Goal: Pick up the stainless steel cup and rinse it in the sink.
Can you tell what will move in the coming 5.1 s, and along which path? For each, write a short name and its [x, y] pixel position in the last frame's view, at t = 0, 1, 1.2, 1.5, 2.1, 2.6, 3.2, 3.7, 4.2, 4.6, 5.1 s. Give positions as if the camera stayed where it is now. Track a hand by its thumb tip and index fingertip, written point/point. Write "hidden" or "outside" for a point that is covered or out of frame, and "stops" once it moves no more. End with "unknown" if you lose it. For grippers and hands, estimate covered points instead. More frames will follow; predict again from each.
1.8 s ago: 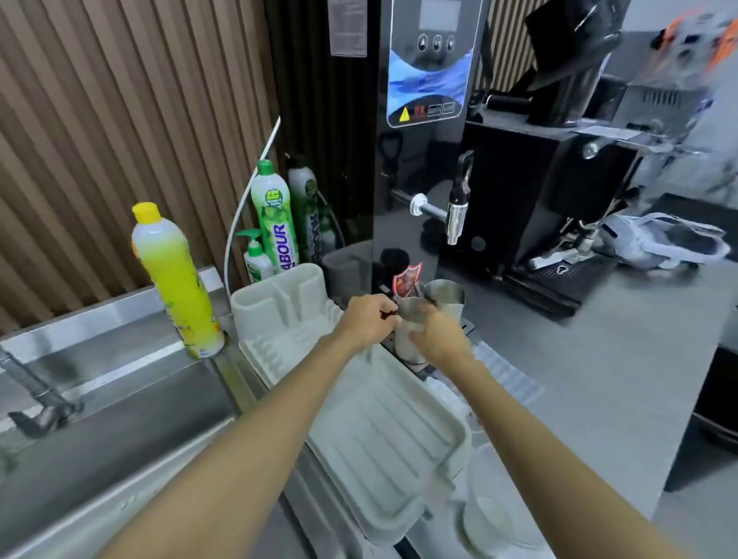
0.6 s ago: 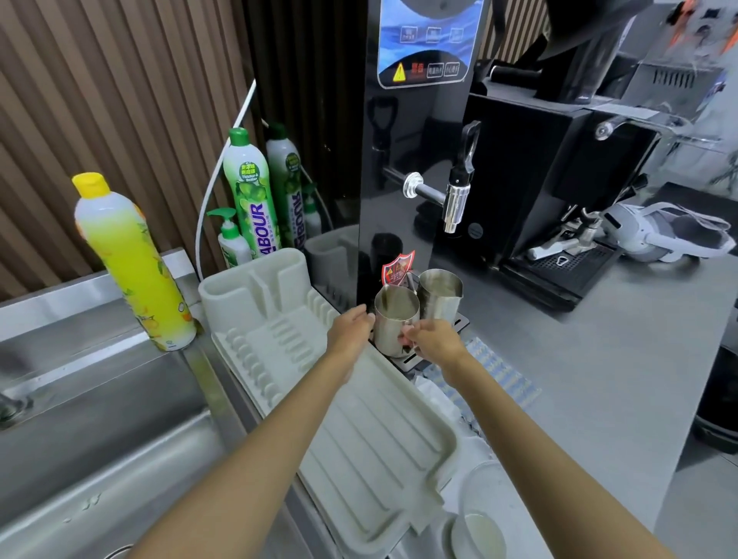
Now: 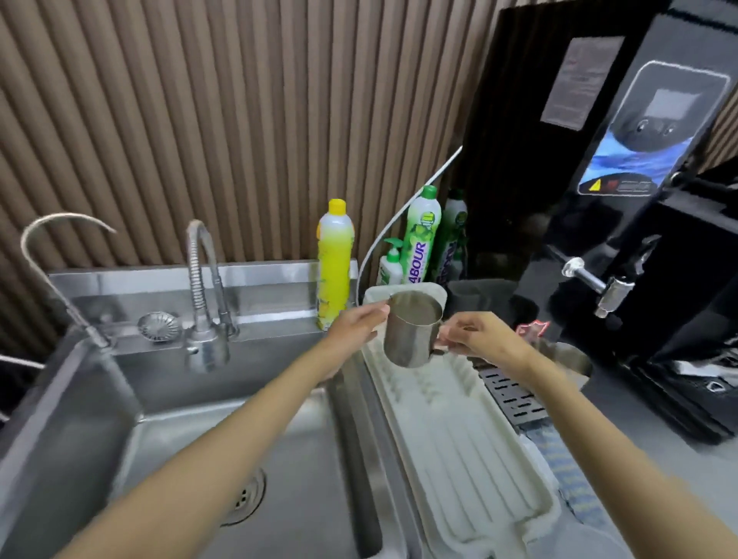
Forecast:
stainless steel cup with handle: [412, 328] [233, 388] [226, 395] [231, 394] [233, 395] [230, 407] [220, 420] [217, 381] [194, 427] [248, 408] [203, 382]
right hand: [439, 331]/[437, 342] [259, 376]/[255, 380] [255, 379]/[246, 381] [257, 379]/[248, 382] [259, 380]/[254, 387] [254, 395]/[246, 401] [253, 387]/[247, 393] [253, 370]/[240, 366] [236, 400]/[225, 408] [258, 367]/[267, 389] [237, 388]/[232, 386]

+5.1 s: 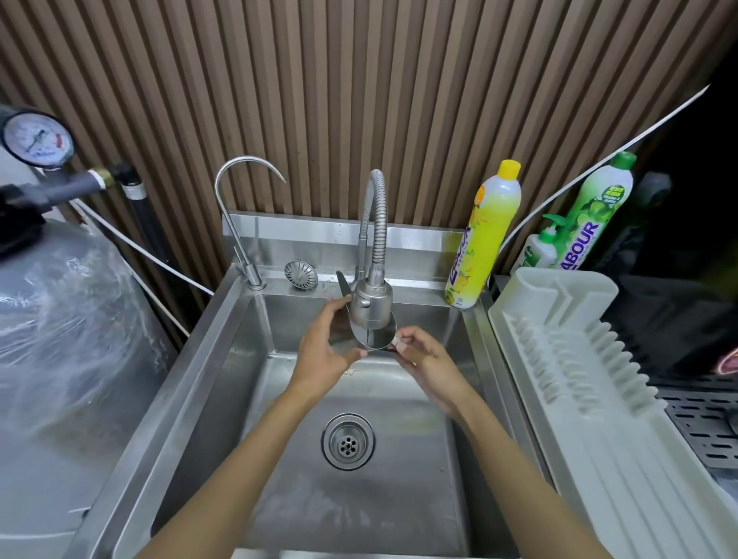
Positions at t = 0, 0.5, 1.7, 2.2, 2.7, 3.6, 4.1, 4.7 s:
stainless steel cup with handle: [367, 334] [362, 375] [357, 371] [387, 346] [359, 349] [368, 335] [357, 361] [389, 343]
left hand: [370, 351]/[354, 298] [373, 358]/[353, 338] [370, 356]/[342, 329] [387, 374]/[365, 333] [383, 362]/[352, 308] [381, 349]/[354, 301] [382, 365]/[344, 323] [389, 372]/[362, 328]
right hand: [394, 348]/[392, 344] [400, 344]/[391, 351] [399, 347]/[389, 351] [417, 342]/[412, 343] [383, 362]/[377, 355] [404, 343]/[392, 331] [393, 360]/[383, 365] [421, 338]/[423, 343]

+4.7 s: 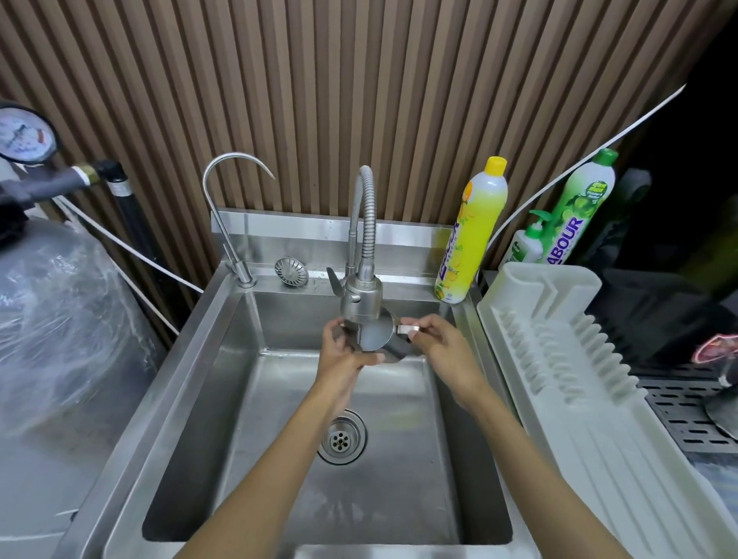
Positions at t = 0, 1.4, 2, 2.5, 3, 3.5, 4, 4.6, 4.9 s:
stainless steel cup with handle: [379, 338] [367, 327] [352, 365] [388, 334] [347, 325] [350, 366] [384, 342] [345, 339] [360, 363]
left hand: [380, 365]/[353, 323] [379, 346]/[347, 301] [371, 359]/[329, 335] [389, 358]/[356, 336] [359, 343]/[336, 296] [366, 352]/[333, 323] [373, 373]/[362, 333] [365, 348]/[338, 288] [366, 357]/[348, 336]
right hand: [411, 331]/[413, 336] [404, 323]/[410, 328] [385, 340]/[380, 346] [403, 312]/[412, 314] [382, 322]/[374, 320] [385, 353]/[378, 363] [406, 324]/[408, 331] [376, 344]/[378, 346] [386, 336]/[393, 344]

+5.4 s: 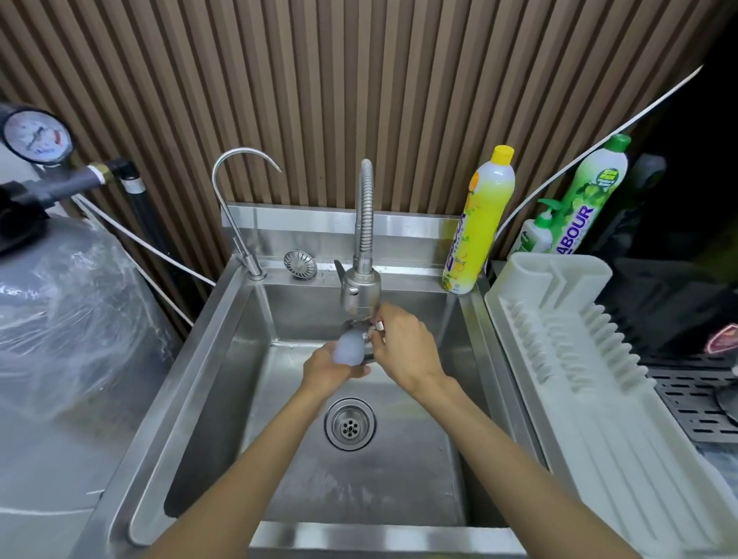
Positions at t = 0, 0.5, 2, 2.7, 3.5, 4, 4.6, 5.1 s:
stainless steel cup with handle: [359, 345] [367, 341] [348, 332] [384, 327] [358, 354] [382, 325] [347, 330] [389, 349]
left hand: [373, 366]/[349, 347] [362, 386]/[357, 366] [372, 348]/[336, 294] [397, 349]/[358, 326] [380, 348]/[342, 318] [389, 352]/[354, 323] [371, 338]/[338, 288] [395, 352]/[359, 336]
right hand: [379, 325]/[379, 318] [368, 397]/[351, 375] [376, 342]/[376, 346] [411, 311]/[409, 316] [396, 340]/[386, 347] [407, 308]/[403, 310] [382, 329]/[372, 331] [419, 320]/[418, 330]

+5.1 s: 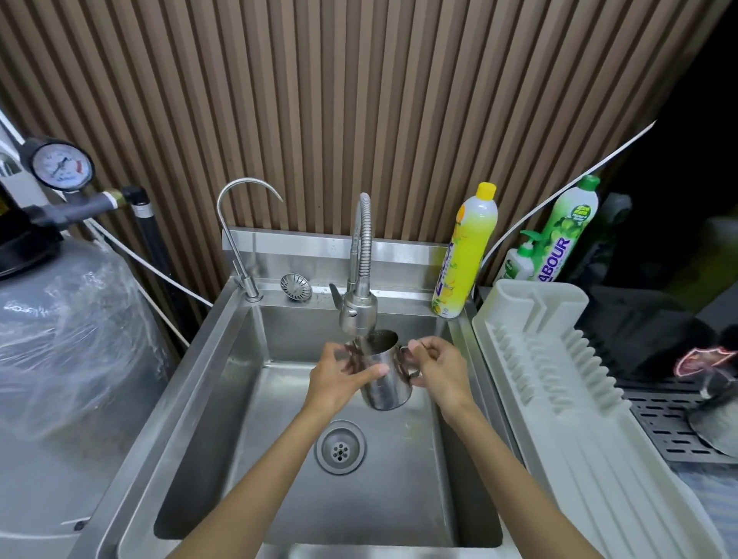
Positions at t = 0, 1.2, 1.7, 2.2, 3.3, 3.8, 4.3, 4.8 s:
stainless steel cup with handle: [382, 369] [364, 381] [375, 345] [347, 352] [353, 342] [349, 383] [376, 354] [346, 347]
left hand: [388, 371]/[353, 355] [377, 355]/[342, 350] [382, 362]/[349, 346] [371, 367]/[340, 325] [367, 363]/[337, 325] [369, 370]/[332, 351] [380, 373]/[348, 348] [367, 362]/[337, 320]
right hand: [410, 341]/[409, 351] [397, 344]/[391, 357] [397, 324]/[396, 331] [380, 362]/[370, 363] [389, 345]/[383, 348] [384, 366]/[374, 367] [401, 339]/[392, 338] [373, 357]/[362, 350]

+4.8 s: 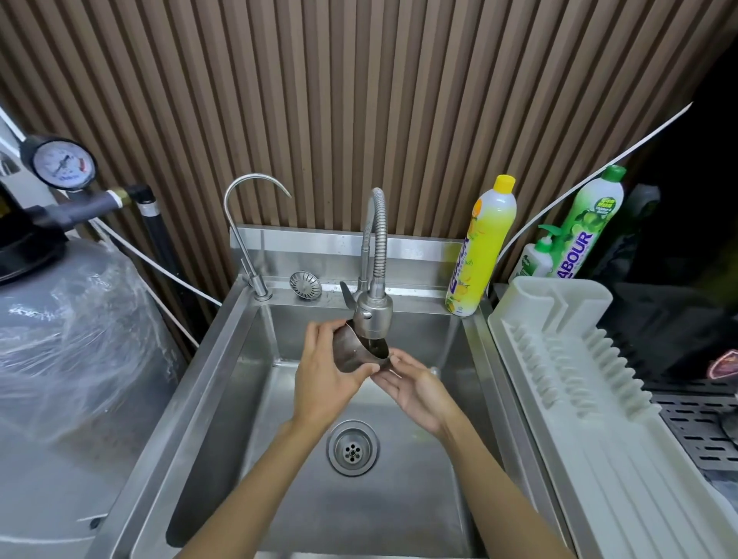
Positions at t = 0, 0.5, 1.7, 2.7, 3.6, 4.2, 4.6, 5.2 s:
stainless steel cup with handle: [359, 349] [371, 384] [358, 367] [355, 343] [390, 373] [361, 348] [357, 354] [394, 380]
left hand: [381, 365]/[349, 322] [385, 361]/[347, 351] [376, 359]/[350, 323] [368, 368]/[349, 320] [390, 391]/[372, 363] [375, 364]/[357, 310] [374, 374]/[348, 316] [396, 391]/[372, 368]
right hand: [387, 359]/[375, 352] [405, 354]/[397, 358] [396, 359]/[386, 358] [396, 346]/[397, 347] [409, 351]/[415, 363] [394, 348]/[385, 345] [391, 354]/[381, 356] [410, 351]/[418, 362]

